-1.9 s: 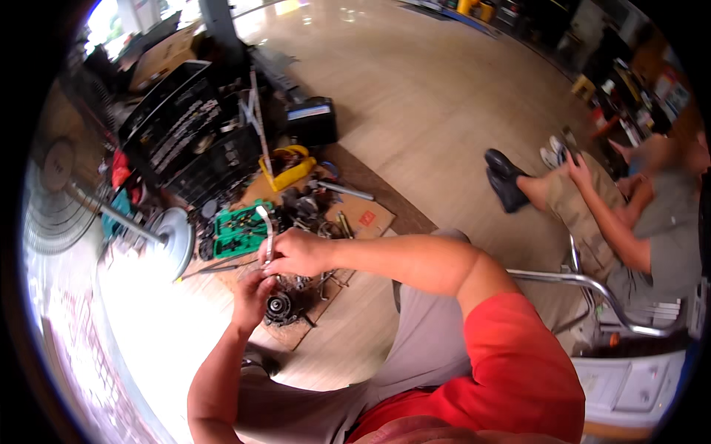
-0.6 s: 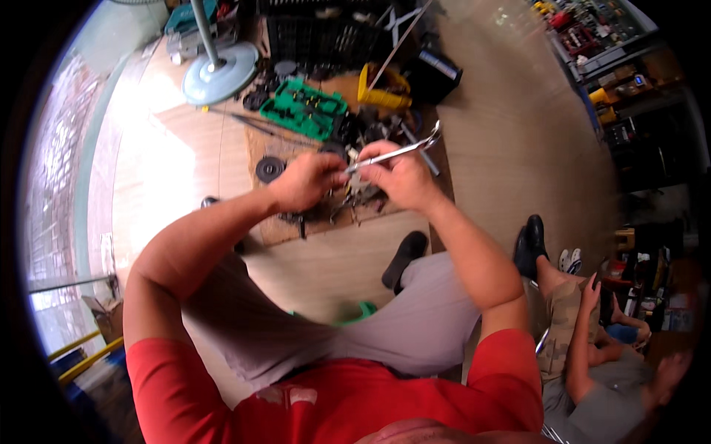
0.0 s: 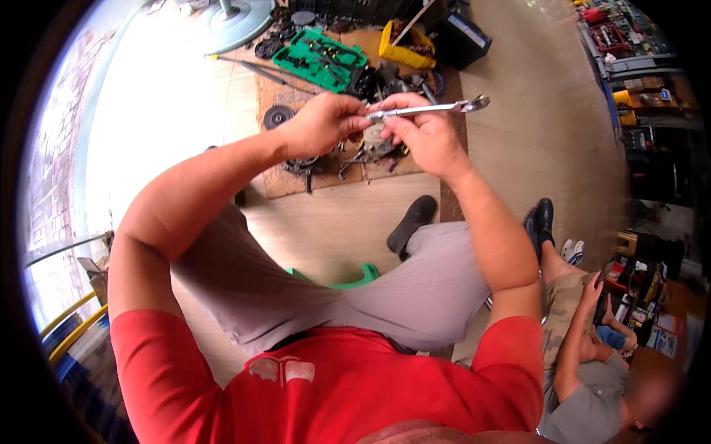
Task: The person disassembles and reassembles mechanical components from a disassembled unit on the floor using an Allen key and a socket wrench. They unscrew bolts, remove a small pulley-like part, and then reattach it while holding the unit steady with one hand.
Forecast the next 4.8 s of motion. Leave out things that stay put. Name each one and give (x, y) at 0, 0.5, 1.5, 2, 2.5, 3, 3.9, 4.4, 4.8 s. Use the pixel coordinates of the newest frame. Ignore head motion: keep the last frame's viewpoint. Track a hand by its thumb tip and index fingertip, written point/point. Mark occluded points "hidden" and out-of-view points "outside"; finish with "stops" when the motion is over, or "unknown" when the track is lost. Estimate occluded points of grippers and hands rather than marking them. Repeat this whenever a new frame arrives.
L-shaped chrome socket wrench: (429, 109) (430, 103) (402, 84) (395, 88) (389, 104) (398, 140) (413, 121) (408, 135) (411, 121)
left hand: (368, 122)/(365, 126) (370, 125)/(367, 126) (359, 119)/(355, 117) (349, 121)/(347, 117) (353, 124)/(353, 112) (363, 116)/(367, 102) (366, 129)/(364, 118) (368, 125)/(364, 108) (369, 127)/(364, 115)
right hand: (388, 119)/(380, 109) (387, 118)/(383, 109) (373, 106)/(373, 105) (373, 116)/(368, 112) (374, 119)/(373, 109) (375, 130)/(374, 112) (382, 125)/(380, 115) (380, 134)/(376, 116) (381, 122)/(383, 113)

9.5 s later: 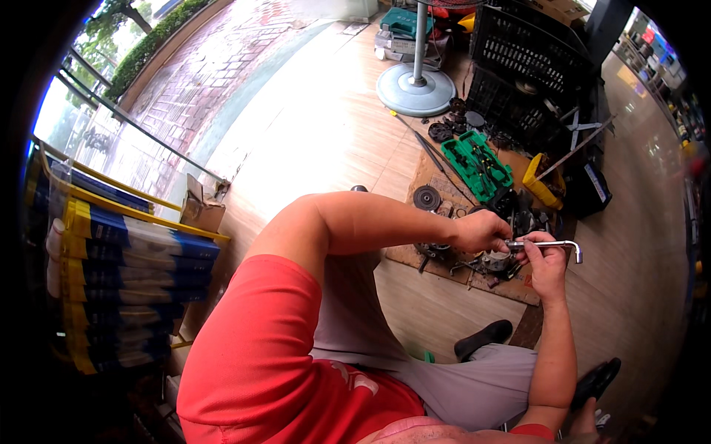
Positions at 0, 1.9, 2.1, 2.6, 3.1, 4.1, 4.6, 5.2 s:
L-shaped chrome socket wrench: (548, 244) (543, 220) (540, 219) (536, 221) (529, 223) (527, 226) (523, 236) (529, 235)
left hand: (504, 252)/(508, 244) (502, 236)/(500, 236) (499, 232)/(498, 234) (500, 234)/(499, 235) (496, 232)/(495, 234) (497, 231)/(499, 228) (499, 234)/(501, 234) (499, 243)/(502, 241)

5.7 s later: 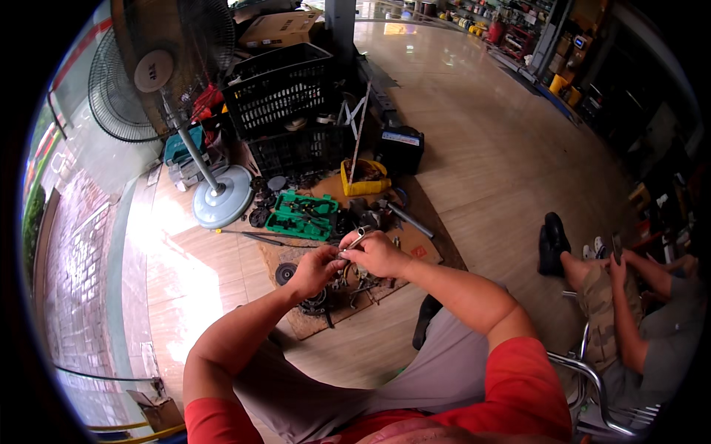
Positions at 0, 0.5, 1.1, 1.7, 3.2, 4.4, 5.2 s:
L-shaped chrome socket wrench: (354, 242) (320, 216) (300, 208) (319, 217) (333, 224) (352, 231) (327, 240)
left hand: (342, 262)/(342, 258) (325, 247)/(328, 242) (308, 234)/(309, 230) (325, 244)/(327, 240) (326, 256)/(326, 254) (340, 257)/(335, 249) (330, 256)/(332, 251)
right hand: (345, 254)/(345, 251) (352, 225)/(347, 199) (396, 173)/(392, 166) (356, 222)/(356, 204) (327, 236)/(329, 234) (340, 246)/(336, 238) (326, 260)/(324, 253)

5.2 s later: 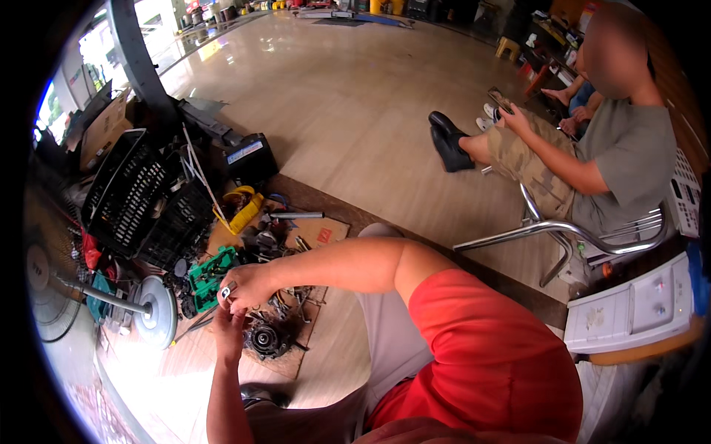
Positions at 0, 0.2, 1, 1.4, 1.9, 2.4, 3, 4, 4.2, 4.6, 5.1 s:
L-shaped chrome socket wrench: (227, 295) (228, 294) (245, 284) (249, 280) (247, 276) (240, 262) (237, 257) (233, 254) (232, 258) (229, 267) (217, 289)
left hand: (240, 305)/(240, 299) (240, 303)/(240, 298) (253, 302)/(251, 297) (253, 295)/(248, 294) (248, 296)/(237, 291) (241, 294)/(231, 290) (241, 294)/(233, 292) (239, 293)/(235, 291) (241, 298)/(236, 296) (239, 308)/(237, 305) (232, 303)/(235, 299)
right hand: (236, 313)/(231, 308) (236, 310)/(236, 304) (240, 302)/(236, 299) (245, 298)/(239, 294) (240, 298)/(235, 294) (230, 279)/(232, 283) (228, 273)/(233, 278) (226, 271)/(231, 277) (228, 276)/(233, 280) (224, 295)/(230, 297) (228, 307)/(227, 302)

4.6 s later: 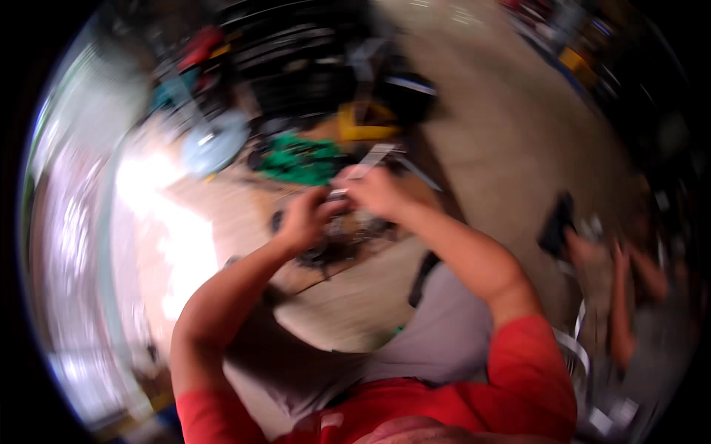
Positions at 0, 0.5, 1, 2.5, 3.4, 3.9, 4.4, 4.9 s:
L-shaped chrome socket wrench: (364, 166) (335, 173) (353, 176) (381, 200) (322, 168) (342, 171) (346, 174) (371, 187)
left hand: (339, 205)/(336, 201) (336, 197)/(338, 195) (337, 201)/(341, 190) (357, 209)/(351, 197) (333, 196)/(337, 190) (349, 199)/(353, 194) (349, 201)/(351, 194) (355, 212)/(358, 205)
right hand: (339, 184)/(339, 190) (335, 197)/(335, 191) (346, 194)/(349, 191) (355, 209)/(350, 193) (450, 148)/(457, 161) (384, 205)/(390, 184) (378, 216)/(378, 192) (368, 216)/(361, 182)

